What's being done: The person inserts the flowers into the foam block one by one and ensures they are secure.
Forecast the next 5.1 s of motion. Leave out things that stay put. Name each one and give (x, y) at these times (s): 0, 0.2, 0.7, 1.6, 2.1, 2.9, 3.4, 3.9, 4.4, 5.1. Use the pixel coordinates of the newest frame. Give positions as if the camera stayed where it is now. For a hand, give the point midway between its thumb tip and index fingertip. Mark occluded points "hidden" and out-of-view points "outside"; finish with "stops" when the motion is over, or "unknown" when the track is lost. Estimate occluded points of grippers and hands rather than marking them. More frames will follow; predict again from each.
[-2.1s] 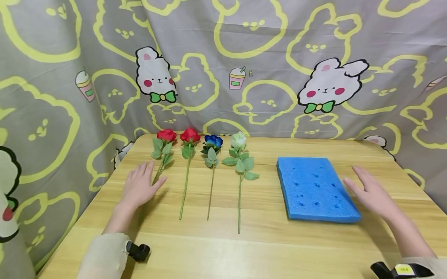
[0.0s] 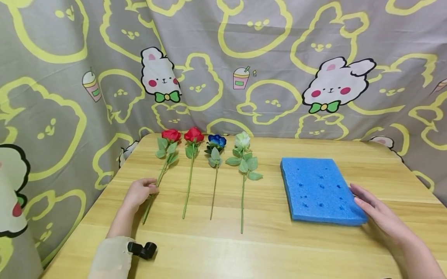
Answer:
red rose with green stem: (165, 166) (165, 166) (167, 165) (167, 151) (174, 140) (208, 129) (237, 126) (261, 125) (280, 122) (302, 118)
left hand: (156, 186) (156, 185) (158, 188) (164, 181) (173, 175) (203, 173) (228, 172) (250, 171) (269, 169) (290, 166)
right hand: (357, 193) (357, 193) (357, 193) (356, 193) (356, 196) (354, 200) (354, 204) stops

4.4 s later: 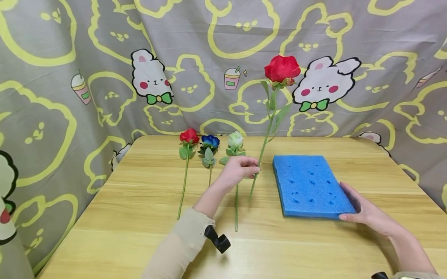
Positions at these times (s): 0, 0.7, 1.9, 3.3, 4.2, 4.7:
red rose with green stem: (271, 121) (292, 116) (318, 108) (339, 104) (337, 109) (340, 112)
left hand: (261, 167) (282, 163) (306, 149) (327, 142) (327, 146) (328, 149)

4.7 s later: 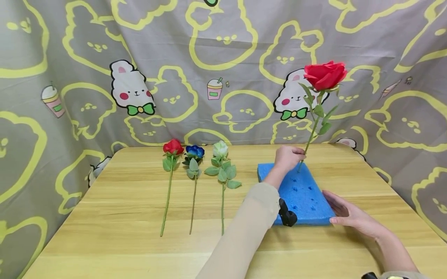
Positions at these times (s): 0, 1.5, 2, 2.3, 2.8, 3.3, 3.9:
left hand: (308, 155) (308, 159) (307, 155) (306, 154) (290, 149) (263, 148) (215, 156)

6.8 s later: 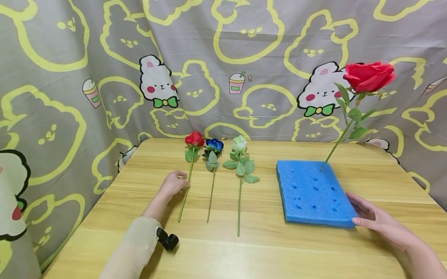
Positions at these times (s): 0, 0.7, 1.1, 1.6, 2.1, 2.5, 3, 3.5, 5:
red rose with green stem: (191, 166) (195, 168) (197, 168) (200, 162) (207, 154) (219, 146) (232, 139) (248, 132) (287, 115)
left hand: (188, 181) (194, 185) (197, 188) (201, 186) (209, 181) (221, 177) (237, 174) (252, 169) (287, 149)

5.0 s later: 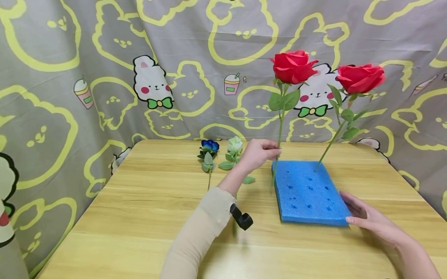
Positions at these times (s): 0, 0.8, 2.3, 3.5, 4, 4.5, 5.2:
red rose with green stem: (282, 115) (289, 111) (296, 116) (302, 123) stops
left hand: (282, 149) (291, 140) (296, 143) (298, 151) stops

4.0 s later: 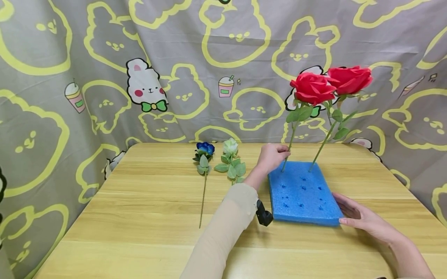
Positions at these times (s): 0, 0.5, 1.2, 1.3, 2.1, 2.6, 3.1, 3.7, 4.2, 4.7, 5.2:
left hand: (292, 152) (292, 152) (292, 152) (292, 151) (292, 149) (278, 146) (263, 148) (243, 162) (234, 176) (233, 188) (235, 192)

